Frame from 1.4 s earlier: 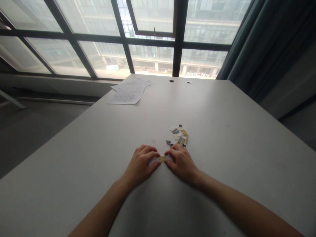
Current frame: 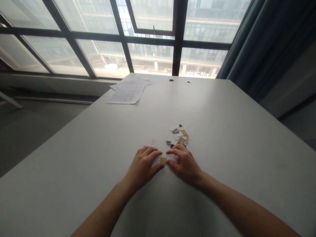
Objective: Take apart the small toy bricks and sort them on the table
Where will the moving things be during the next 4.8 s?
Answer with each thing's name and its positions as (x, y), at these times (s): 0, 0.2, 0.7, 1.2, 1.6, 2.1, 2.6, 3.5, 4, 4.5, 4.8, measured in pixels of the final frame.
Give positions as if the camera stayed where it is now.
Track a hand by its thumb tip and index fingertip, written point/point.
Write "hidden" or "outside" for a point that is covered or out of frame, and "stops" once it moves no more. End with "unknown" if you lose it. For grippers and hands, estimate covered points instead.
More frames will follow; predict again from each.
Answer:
tan 2x4 brick: (184, 133) (184, 133) (184, 133) (184, 133) (184, 133) (184, 132) (192, 158) (196, 166) (195, 170) (198, 171) hidden
left hand: (163, 164)/(163, 155) (163, 163)/(163, 153) (162, 162)/(163, 155) (162, 161)/(163, 155) (161, 160)/(163, 154) (161, 159)/(162, 155) (163, 161)/(166, 157) (192, 172)/(196, 168) (192, 174)/(195, 167) (195, 176)/(197, 170) (189, 171)/(197, 169)
right hand: (169, 160)/(166, 153) (182, 137)/(181, 133) (175, 138)/(175, 134) (175, 134)/(176, 132) (189, 130)/(187, 128) (185, 135)/(182, 131) (197, 155)/(192, 150) (198, 164)/(192, 162) (193, 173)/(191, 168) (201, 168)/(197, 182) (195, 170)/(191, 168)

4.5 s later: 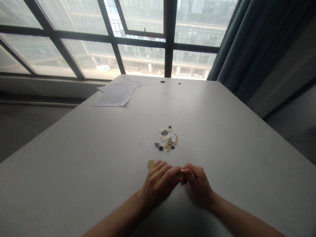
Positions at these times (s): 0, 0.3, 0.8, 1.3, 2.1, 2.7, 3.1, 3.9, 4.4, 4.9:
tan 2x4 brick: (182, 172) hidden hidden hidden (176, 169) stops
black square brick: (161, 148) (161, 148) (161, 148) (161, 148) (161, 148) (161, 148) (163, 149) (174, 165) (177, 166) (180, 168)
left hand: (180, 178)/(181, 172) (175, 173)/(181, 171) (174, 174)/(181, 167) (173, 176)/(179, 167) (163, 164)/(163, 155) (155, 149)/(160, 143) (159, 146)/(160, 147) (178, 166)/(177, 167) (176, 169)/(179, 166) (177, 173)/(180, 172)
right hand: (185, 169)/(183, 183) (180, 172)/(177, 170) (180, 172)/(181, 170) (178, 175)/(176, 167) (175, 174)/(173, 163) (175, 172)/(174, 161) (175, 170)/(174, 161) (180, 166)/(176, 166) (181, 166)/(181, 168) (182, 166)/(181, 174)

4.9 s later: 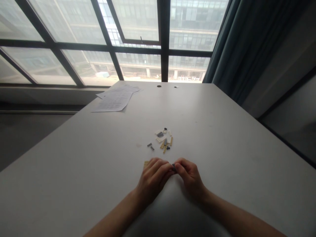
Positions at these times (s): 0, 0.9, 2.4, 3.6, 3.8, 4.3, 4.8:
gray studded brick: (165, 142) (165, 142) (165, 142) hidden hidden (172, 156) (177, 163)
left hand: (171, 172)/(173, 170) (171, 168)/(174, 165) (165, 171)/(169, 167) (174, 144)/(170, 141) (171, 143)/(171, 140) (170, 159)/(171, 161) (174, 166)/(177, 164)
right hand: (176, 165)/(175, 173) (174, 167)/(175, 164) (174, 168)/(171, 169) (174, 168)/(171, 167) (174, 167)/(172, 167) (178, 165)/(178, 164) (178, 164)/(177, 164)

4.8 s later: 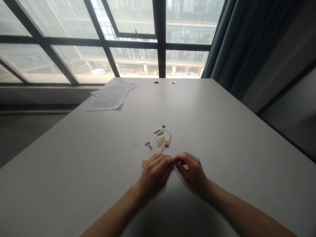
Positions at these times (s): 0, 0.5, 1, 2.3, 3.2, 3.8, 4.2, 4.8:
left hand: (172, 165)/(176, 163) (172, 166)/(176, 163) (174, 167)/(176, 165) (174, 168)/(176, 165) (173, 165)/(175, 161) (172, 164)/(173, 162) (172, 166)/(172, 158) (173, 166)/(173, 166)
right hand: (176, 163)/(175, 163) (177, 163)/(175, 167) (177, 164)/(177, 169) (175, 163)/(174, 167) (176, 162)/(173, 162) (177, 163)/(175, 161) (176, 165)/(172, 157) (175, 167)/(172, 157)

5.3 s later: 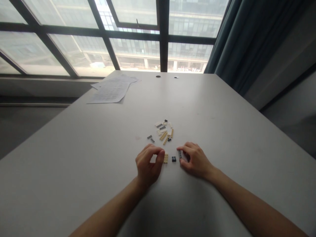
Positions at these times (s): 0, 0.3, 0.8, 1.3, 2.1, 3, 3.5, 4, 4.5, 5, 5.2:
long thin tan plate: (165, 141) (165, 141) (165, 141) (165, 139) (178, 145) (183, 149) (182, 151) (181, 154) hidden hidden hidden
left hand: (162, 152)/(163, 155) (163, 152)/(163, 155) (163, 144)/(162, 142) (164, 140)/(160, 141) (174, 149)/(173, 151) (177, 154)/(176, 155) (177, 154)/(175, 156) (178, 156)/(177, 158) (180, 159)/(180, 161) stops
right hand: (182, 159)/(177, 151) (181, 162)/(177, 152) (179, 161)/(175, 151) (176, 160)/(177, 153) (177, 160)/(177, 153) (180, 154)/(184, 136) (185, 152)/(182, 150) (184, 152)/(182, 154) (182, 154)/(181, 156) stops

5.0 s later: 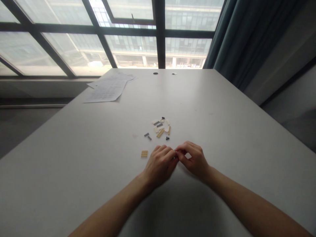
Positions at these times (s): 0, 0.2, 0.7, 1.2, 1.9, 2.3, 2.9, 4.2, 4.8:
long thin tan plate: hidden hidden (175, 151) (175, 151) (176, 153) (176, 155) (175, 150) hidden (189, 147)
left hand: (177, 157)/(177, 160) (177, 157)/(177, 160) (174, 153)/(174, 155) (174, 152)/(174, 153) (174, 154)/(174, 155) (175, 154)/(174, 157) (173, 151)/(173, 151) (154, 153)/(156, 152) (142, 147)/(143, 145)
right hand: (178, 152)/(177, 154) (179, 152)/(177, 154) (180, 152)/(176, 153) (180, 152)/(176, 154) (180, 153)/(175, 156) (179, 154)/(175, 157) (180, 151)/(177, 152) (184, 144)/(182, 144) (199, 152)/(185, 142)

